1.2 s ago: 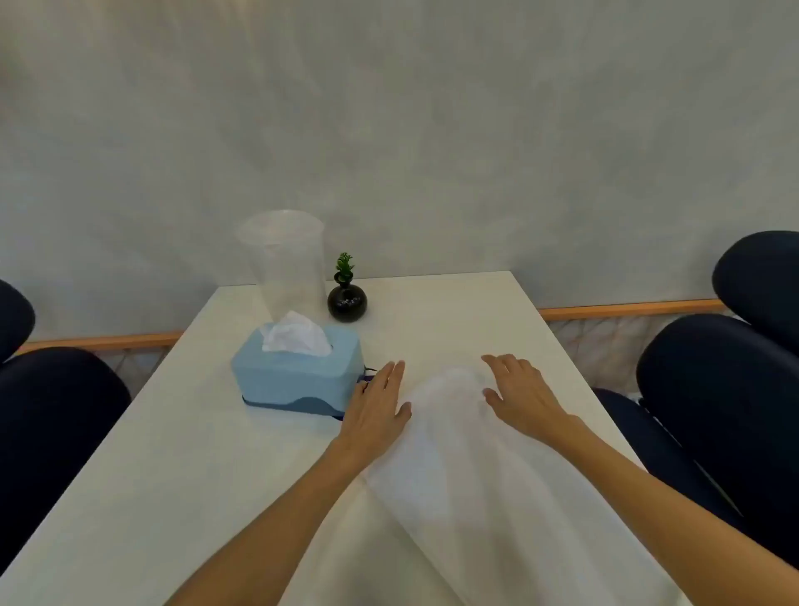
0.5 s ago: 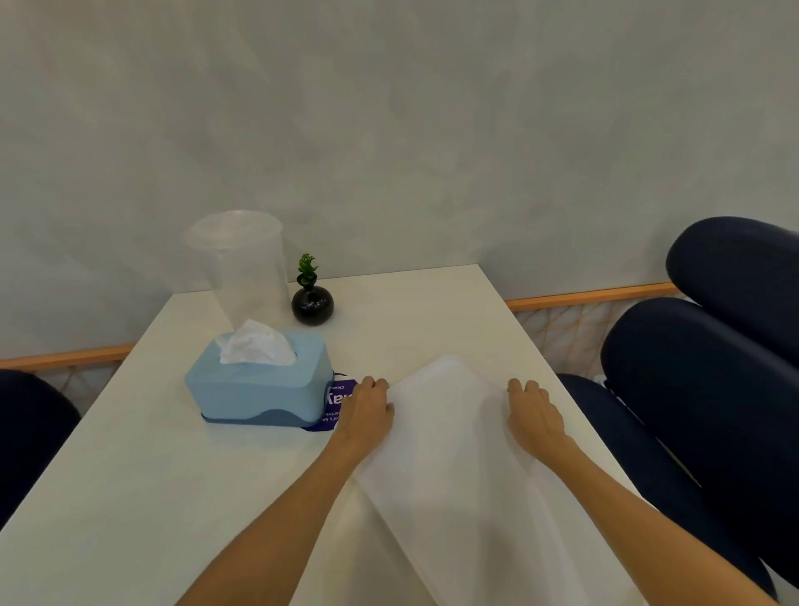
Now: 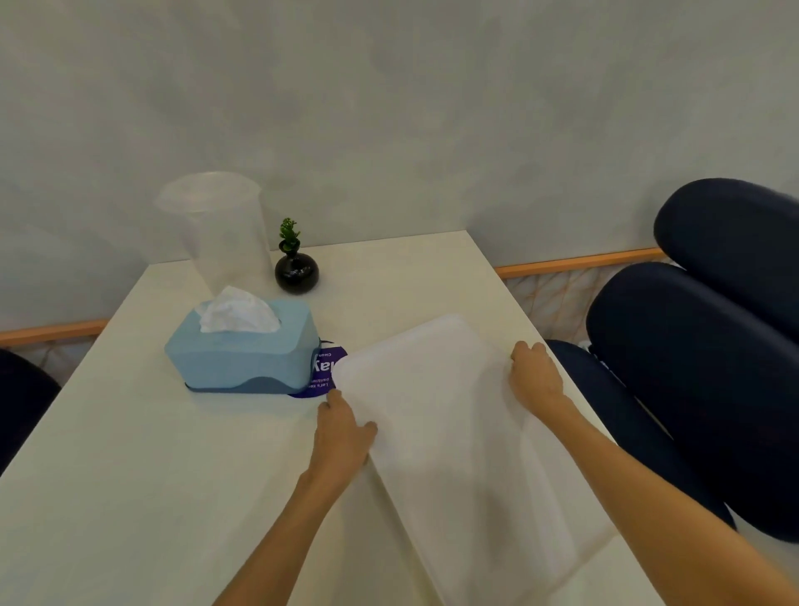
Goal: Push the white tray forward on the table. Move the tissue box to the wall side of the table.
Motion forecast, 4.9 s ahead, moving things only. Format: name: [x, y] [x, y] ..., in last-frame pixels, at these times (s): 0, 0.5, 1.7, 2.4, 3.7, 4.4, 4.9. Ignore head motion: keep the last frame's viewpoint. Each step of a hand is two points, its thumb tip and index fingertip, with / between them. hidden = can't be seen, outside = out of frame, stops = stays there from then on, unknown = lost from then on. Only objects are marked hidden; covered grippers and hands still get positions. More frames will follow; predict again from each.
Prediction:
white plastic tray: [464, 452] [464, 466] [517, 491] stops
light blue tissue box: [243, 346] [243, 346] [243, 346] [276, 366] [300, 280] [390, 224] [402, 230]
left hand: [369, 424]/[344, 400] [362, 420]/[357, 416] [413, 334]/[416, 322] [234, 344]/[227, 347] [341, 317]/[326, 308] [396, 258]/[388, 276] [401, 254]/[393, 274]
right hand: [522, 366]/[521, 354] [528, 406]/[529, 405] [495, 344]/[491, 329] [356, 364]/[358, 351] [410, 313]/[416, 300] [444, 256]/[453, 258] [446, 253]/[456, 259]

